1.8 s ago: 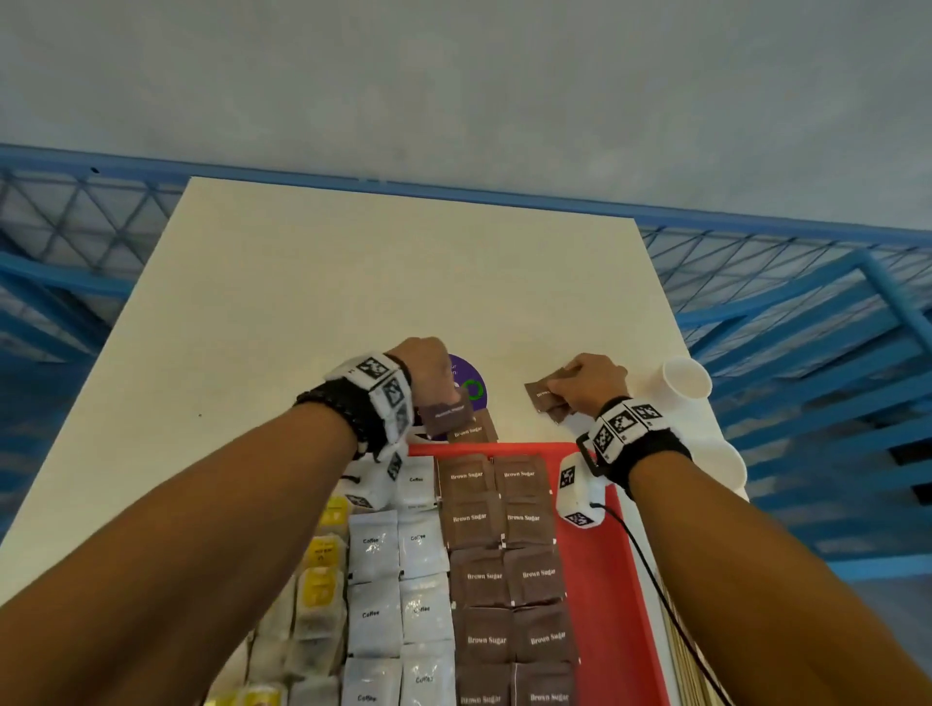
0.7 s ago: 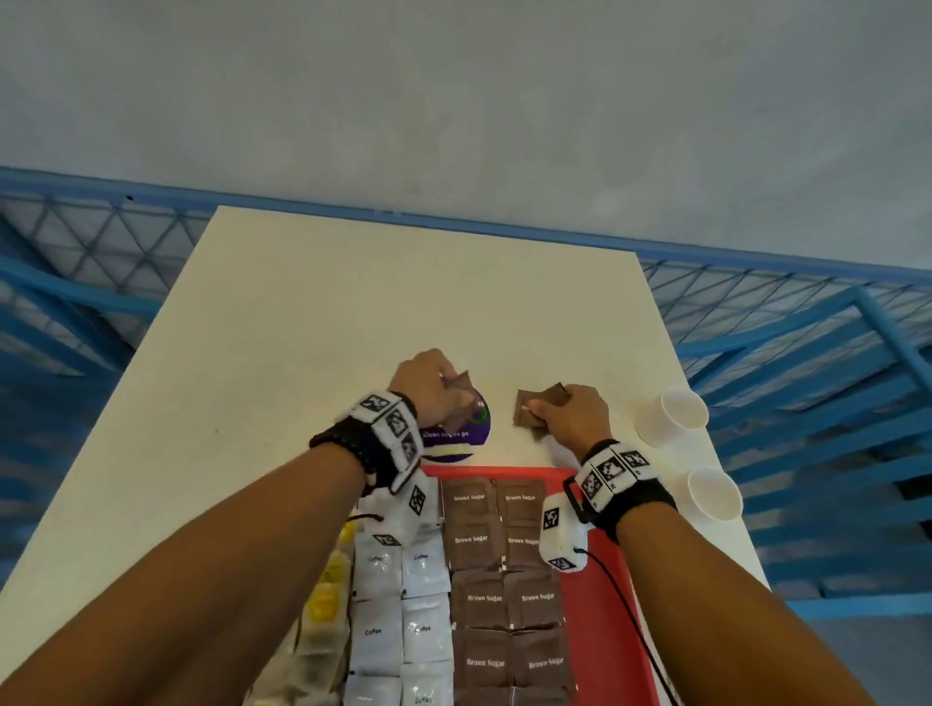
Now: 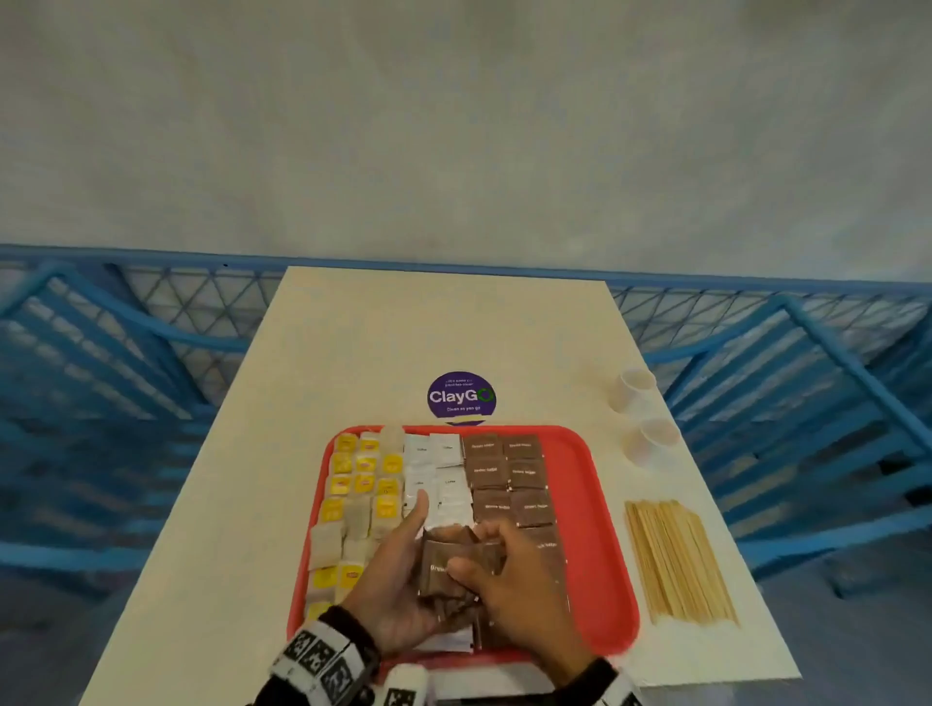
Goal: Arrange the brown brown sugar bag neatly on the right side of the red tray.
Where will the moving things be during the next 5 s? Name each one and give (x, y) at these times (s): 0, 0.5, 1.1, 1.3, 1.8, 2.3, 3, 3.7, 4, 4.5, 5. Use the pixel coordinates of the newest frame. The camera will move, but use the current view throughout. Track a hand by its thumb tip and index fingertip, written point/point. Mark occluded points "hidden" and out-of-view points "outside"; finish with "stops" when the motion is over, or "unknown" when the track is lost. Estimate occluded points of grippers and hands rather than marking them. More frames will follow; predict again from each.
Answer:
stack of brown sugar packets: (449, 565) (440, 596) (411, 559) (435, 561) (429, 594) (409, 599) (437, 581) (436, 586) (427, 561) (386, 585) (424, 555)
brown sugar packet: hidden hidden (508, 527) (503, 544) (542, 478) (529, 476) stops
brown sugar packet: hidden hidden hidden hidden hidden hidden (456, 542) (483, 618) (484, 555) (494, 502) (493, 500)
left hand: (441, 494)/(476, 533) (468, 571)/(476, 562) (453, 549)/(463, 522) (483, 552)/(471, 573) (465, 563)/(468, 573) (442, 569)/(446, 574) (471, 567)/(473, 549) (480, 583)/(463, 603) (466, 548)/(455, 576) (420, 560)/(412, 587) (436, 535)/(453, 530)
right hand: (451, 567)/(467, 543) (469, 572)/(479, 556) (538, 507)/(530, 520) (529, 514)/(520, 534) (559, 476)/(554, 491) (554, 464)/(554, 490) (474, 520)/(480, 539) (481, 594)/(476, 589) (501, 549)/(501, 559) (519, 499)/(516, 521) (456, 542)/(461, 566)

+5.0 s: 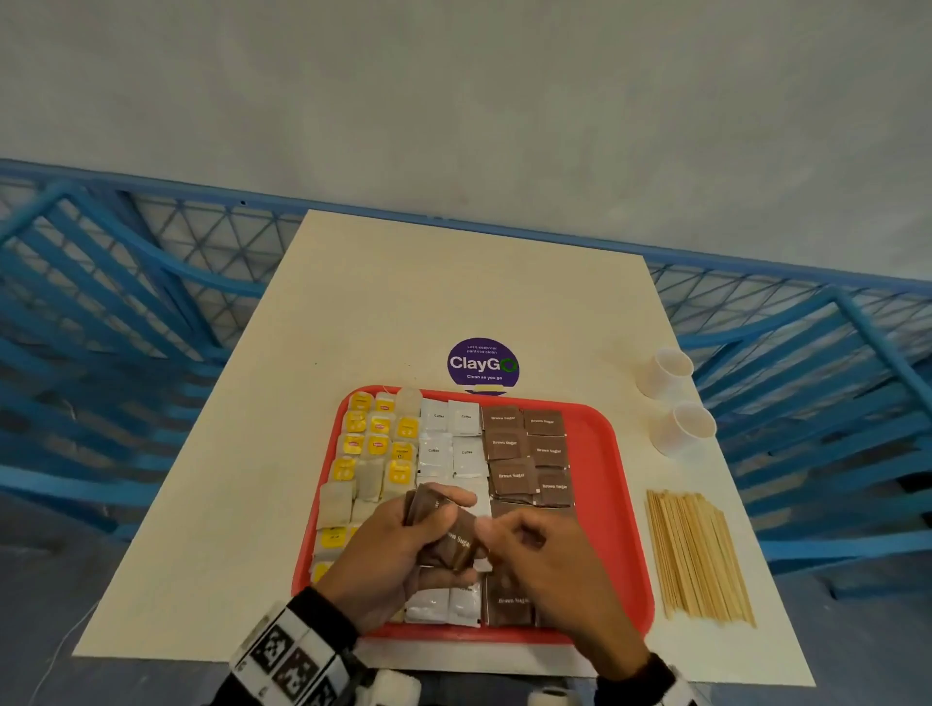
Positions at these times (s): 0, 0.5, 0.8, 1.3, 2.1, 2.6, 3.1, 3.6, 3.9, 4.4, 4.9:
stack of brown sugar packets: (443, 530) (423, 520) (419, 532) (438, 553) (520, 477) (489, 510) (420, 534) (403, 554) (401, 558) (418, 559) (431, 524)
brown sugar packet: hidden (474, 530) (484, 525) (562, 494) (555, 485) stops
brown sugar packet: hidden hidden hidden hidden hidden hidden (481, 551) (533, 524) (517, 513) stops
left hand: (457, 510)/(474, 507) (464, 505)/(464, 510) (460, 499)/(458, 516) (460, 543)/(469, 550) (519, 492)/(519, 481) (505, 489)/(525, 495) (468, 537)/(466, 532) (437, 543)/(434, 554) (430, 543)/(433, 554) (437, 551)/(448, 558) (466, 497)/(464, 532)
right hand: (479, 520)/(482, 545) (502, 511)/(502, 542) (501, 543)/(499, 543) (582, 492)/(573, 503) (574, 478)/(574, 496) (519, 494)/(534, 513) (492, 572)/(493, 568) (554, 523)/(547, 533) (565, 507)/(561, 520) (550, 506)/(539, 516) (511, 511)/(506, 551)

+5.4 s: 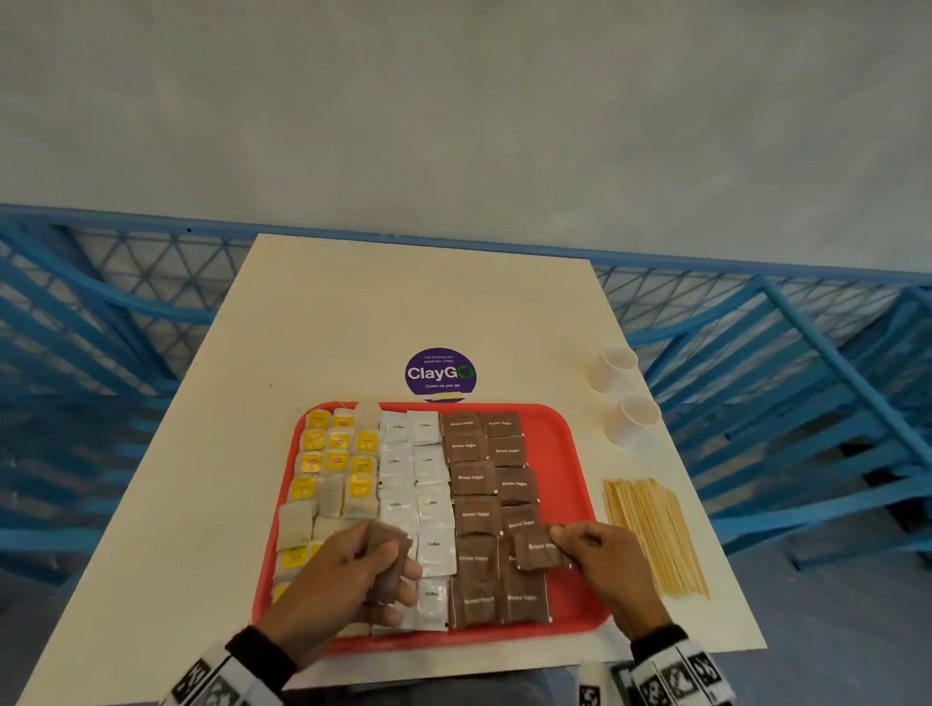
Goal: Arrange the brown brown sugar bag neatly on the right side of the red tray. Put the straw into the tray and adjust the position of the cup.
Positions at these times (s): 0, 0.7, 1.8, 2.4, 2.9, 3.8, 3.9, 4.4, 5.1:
stack of brown sugar packets: (384, 562) (394, 545) hidden hidden hidden hidden hidden hidden hidden
brown sugar packet: (540, 547) (521, 518) stops
brown sugar packet: hidden (394, 545) (495, 578) (477, 565) (479, 555) hidden hidden hidden hidden
bundle of tan straws: (655, 534) (655, 534) (655, 534) (655, 534) (655, 534) (655, 534) (647, 533) (644, 519) (625, 513)
left hand: (395, 541)/(409, 551) (400, 558)/(419, 522) (424, 543)/(412, 577) (469, 581)/(466, 549) (468, 576)/(471, 551) (559, 522)/(548, 523) (591, 513)/(580, 513) (614, 523)/(603, 517) (605, 545)/(611, 530)
right hand: (551, 527)/(554, 547) (564, 520)/(560, 543) (507, 574)/(516, 590) (494, 575)/(506, 575) (491, 578)/(502, 565) (651, 540)/(665, 564) (660, 527)/(676, 539) (610, 525)/(661, 526) (636, 521)/(635, 517)

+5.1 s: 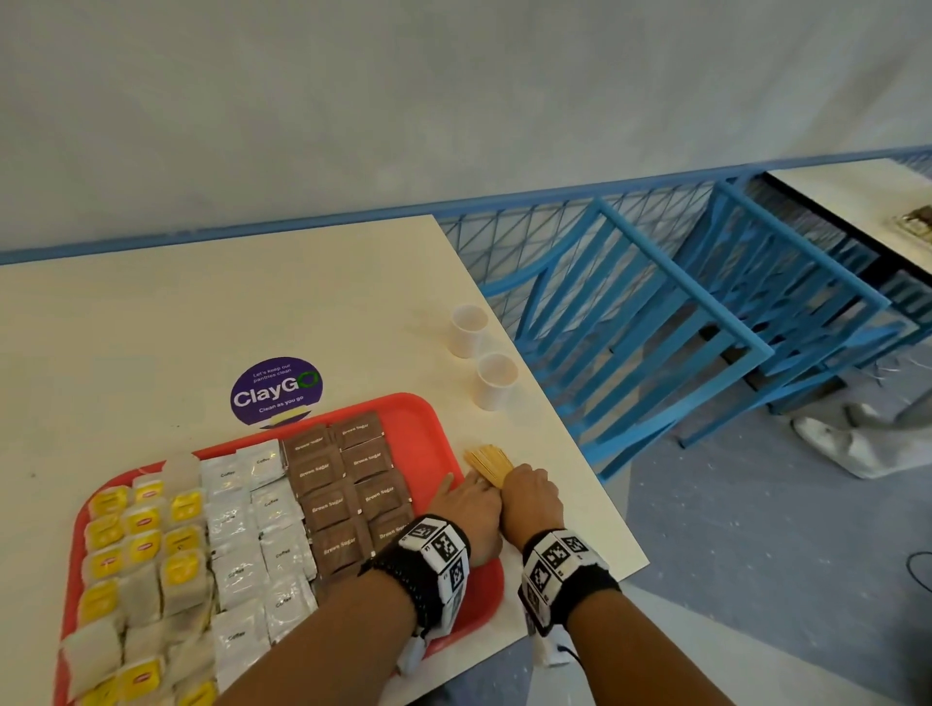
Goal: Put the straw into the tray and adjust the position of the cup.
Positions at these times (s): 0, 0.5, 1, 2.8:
bundle of tan straws: (502, 482) (501, 480) (553, 433) hidden
left hand: (487, 525)/(493, 504) (486, 526)/(497, 504) (469, 480)/(487, 479) unknown
right hand: (514, 486)/(515, 480) (509, 491)/(516, 481) (530, 429)/(534, 440) unknown

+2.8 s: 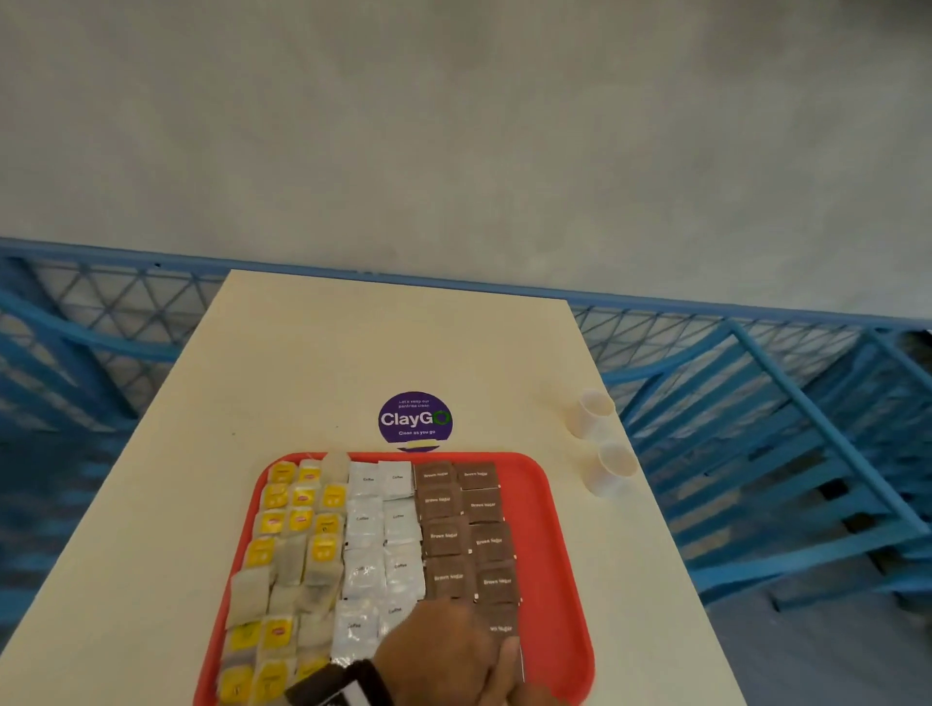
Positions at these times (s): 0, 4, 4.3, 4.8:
small white plastic cup: (591, 413) (591, 413) (593, 412) (520, 403)
small white plastic cup: (612, 469) (611, 463) (568, 524) (576, 557)

